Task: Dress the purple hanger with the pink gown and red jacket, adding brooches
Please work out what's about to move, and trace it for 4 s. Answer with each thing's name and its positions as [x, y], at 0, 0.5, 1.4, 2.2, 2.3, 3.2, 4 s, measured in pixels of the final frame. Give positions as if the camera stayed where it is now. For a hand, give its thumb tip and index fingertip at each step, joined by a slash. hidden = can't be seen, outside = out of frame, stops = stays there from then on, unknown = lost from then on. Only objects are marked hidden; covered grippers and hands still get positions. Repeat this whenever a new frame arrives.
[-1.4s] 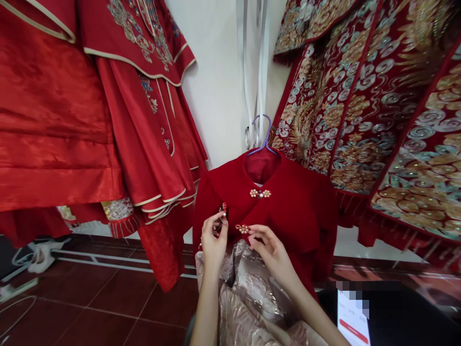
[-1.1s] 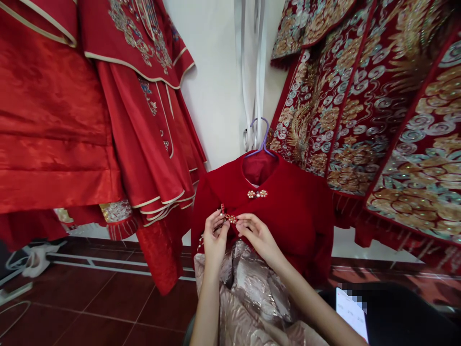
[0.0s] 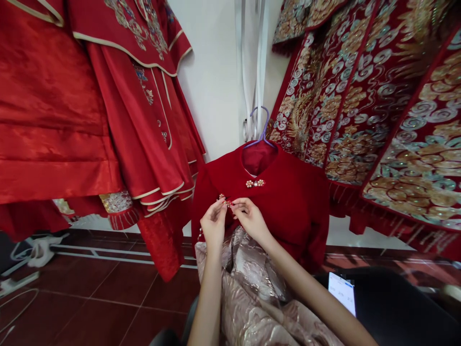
left hand: [227, 205]/[224, 199] [225, 205]/[225, 202] [217, 236]/[217, 228] [223, 238]/[227, 231] [224, 236]/[226, 230] [224, 233]/[225, 230] [219, 230]/[219, 225]
right hand: [232, 208]/[233, 204] [230, 202]/[234, 202] [253, 236]/[251, 230] [230, 239]/[229, 232] [229, 231]/[228, 226] [232, 231]/[229, 227] [237, 240]/[234, 235]

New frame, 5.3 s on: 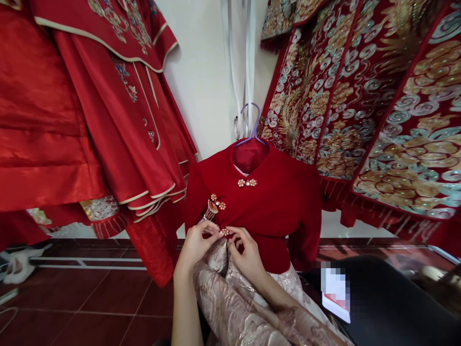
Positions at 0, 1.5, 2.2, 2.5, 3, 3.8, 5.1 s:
red velvet jacket with gold clasps: [254, 204] [255, 203] [258, 204] [260, 203] [261, 204] [275, 206] [308, 234]
left hand: [223, 233]/[221, 232] [221, 202]/[223, 202] [253, 187]/[252, 187] [254, 183]/[256, 187] [258, 185]/[255, 185] [220, 175]/[214, 155] [194, 232]/[205, 219]
right hand: [232, 242]/[226, 230] [239, 248]/[240, 242] [237, 254]/[247, 245] [247, 251]/[245, 245] [250, 250]/[244, 249] [289, 185]/[296, 158] [300, 203]/[298, 194]

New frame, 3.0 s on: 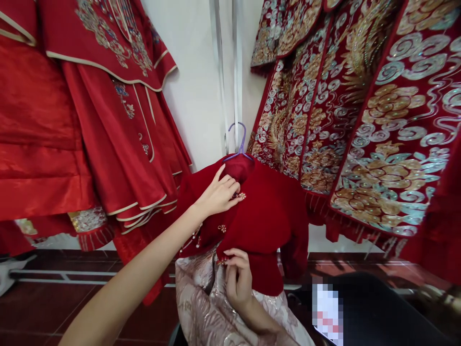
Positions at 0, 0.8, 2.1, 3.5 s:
red velvet jacket with gold clasps: [249, 217] [262, 220] [296, 248] [278, 254]
pink brocade gown: [220, 305] [220, 305] [220, 305] [236, 281]
left hand: [244, 199]/[241, 199] [208, 188]/[203, 169] [182, 245]/[194, 232] [205, 208]/[204, 212]
right hand: [234, 266]/[228, 264] [274, 199]/[280, 174] [287, 217]/[286, 208] [318, 216]/[320, 216]

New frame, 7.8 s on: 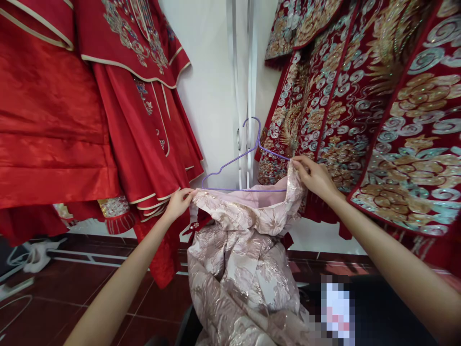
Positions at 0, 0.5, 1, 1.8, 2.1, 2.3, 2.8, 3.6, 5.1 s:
red velvet jacket with gold clasps: [204, 219] [204, 219] [204, 219] [209, 208] [209, 210] [208, 205] [258, 180] [300, 196] [296, 213]
left hand: [197, 191]/[198, 194] [199, 189]/[199, 193] [222, 171]/[219, 178] [209, 226]/[213, 221] [203, 214]/[201, 217] [206, 191]/[202, 194] [206, 162]/[204, 162] [215, 175]/[212, 176] [224, 190]/[221, 190]

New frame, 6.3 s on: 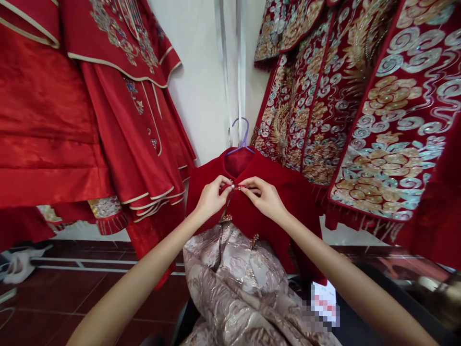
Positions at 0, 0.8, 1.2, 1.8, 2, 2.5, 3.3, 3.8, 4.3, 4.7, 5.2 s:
left hand: [231, 188]/[233, 186] [237, 190]/[235, 188] [237, 187]/[236, 188] [225, 196]/[232, 194] [222, 212]/[233, 211] [246, 229]/[245, 217] [214, 212]/[208, 204] [216, 210]/[212, 204] [214, 207]/[214, 202] [213, 206]/[213, 203] [207, 231]/[206, 228]
right hand: [243, 190]/[240, 187] [239, 186]/[238, 182] [238, 186]/[239, 181] [240, 217]/[236, 211] [234, 230]/[235, 217] [243, 226]/[249, 218] [221, 214]/[222, 209] [218, 206]/[216, 203] [218, 205]/[215, 203] [217, 203]/[214, 201] [241, 232]/[236, 233]

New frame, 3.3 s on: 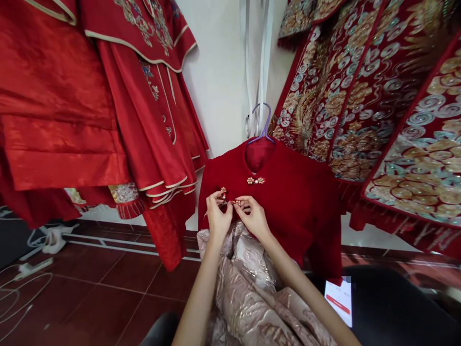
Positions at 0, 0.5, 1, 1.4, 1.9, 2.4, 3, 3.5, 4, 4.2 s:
left hand: [229, 202]/[223, 194] [230, 201]/[227, 194] [229, 198]/[228, 193] [228, 196]/[228, 194] [221, 221]/[220, 218] [227, 226]/[223, 219] [226, 223]/[223, 219] [224, 221]/[223, 217] [204, 216]/[205, 215] [219, 221]/[219, 217]
right hand: [236, 205]/[237, 200] [234, 197]/[231, 194] [233, 196]/[230, 193] [232, 194]/[229, 192] [257, 224]/[251, 225] [246, 233]/[246, 230] [232, 219]/[230, 219] [229, 216]/[226, 216] [232, 234]/[225, 235] [233, 231]/[228, 223]

